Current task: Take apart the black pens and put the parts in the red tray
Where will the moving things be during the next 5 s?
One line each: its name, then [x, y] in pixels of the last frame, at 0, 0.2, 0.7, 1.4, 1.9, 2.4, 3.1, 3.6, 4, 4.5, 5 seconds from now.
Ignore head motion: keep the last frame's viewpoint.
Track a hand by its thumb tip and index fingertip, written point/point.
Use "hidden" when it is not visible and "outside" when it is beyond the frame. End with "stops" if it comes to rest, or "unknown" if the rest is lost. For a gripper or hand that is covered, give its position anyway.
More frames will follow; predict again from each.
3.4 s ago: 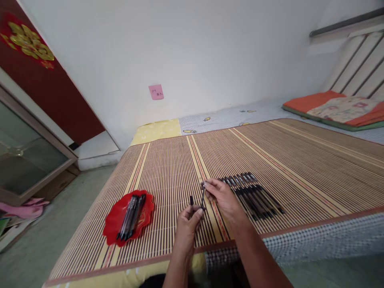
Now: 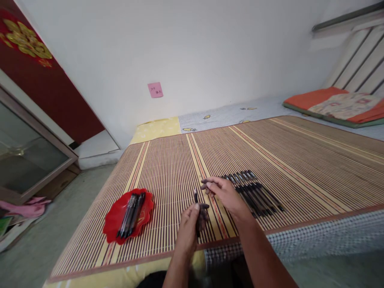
black pen barrel: [197, 210] [196, 210] [197, 208] [195, 204] [196, 205] [197, 208] [197, 207] [202, 204] stops
left hand: [199, 203]/[206, 207] [196, 202]/[203, 205] [201, 204]/[202, 210] [196, 204]/[199, 208] [197, 202]/[198, 215] [196, 205]/[201, 215] [196, 205]/[203, 212] [202, 207]/[207, 216] stops
right hand: [206, 184]/[202, 183] [204, 186]/[199, 185] [194, 193]/[194, 198] [190, 194]/[193, 200] [193, 194]/[191, 196] [195, 195]/[190, 198] [197, 193]/[196, 197] [204, 184]/[198, 184] [208, 181]/[203, 185] [203, 186]/[202, 185] [206, 184]/[201, 181]

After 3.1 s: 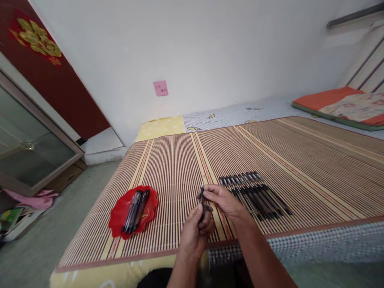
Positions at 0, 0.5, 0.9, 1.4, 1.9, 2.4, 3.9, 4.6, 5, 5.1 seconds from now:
left hand: [201, 204]/[208, 212] [207, 206]/[212, 215] stops
right hand: [202, 193]/[200, 196] [210, 184]/[203, 183] [213, 180]/[208, 185] [209, 186]/[207, 185] [211, 183]/[206, 181] [212, 182]/[207, 180] [211, 182]/[207, 186] [212, 181]/[207, 185] [207, 189]/[205, 191] [206, 189]/[205, 192]

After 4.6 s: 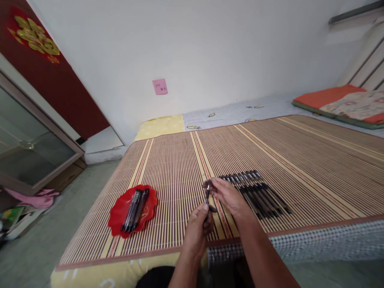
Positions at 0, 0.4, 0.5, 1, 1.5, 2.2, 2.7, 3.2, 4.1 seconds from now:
black pen barrel: [207, 202] [207, 205] [207, 204] [187, 203] [189, 203] [198, 201] [203, 200] [203, 198] [195, 206]
clear and black pen cap: hidden [221, 180] [221, 180] [221, 180] [215, 183] [211, 176] [208, 175] [211, 174] [196, 193]
left hand: [208, 204]/[209, 214] [206, 204]/[209, 213] [208, 204]/[209, 213] [188, 198]/[190, 200] [191, 198]/[191, 202] [200, 201]/[202, 203] [206, 203]/[206, 207] [206, 203]/[206, 207] [199, 202]/[200, 211]
right hand: [212, 180]/[207, 184] [207, 188]/[205, 190] [206, 188]/[205, 191] [232, 179]/[225, 175] [226, 183]/[219, 179] [210, 180]/[209, 173] [209, 179]/[209, 168] [211, 177]/[212, 167] [197, 188]/[197, 185]

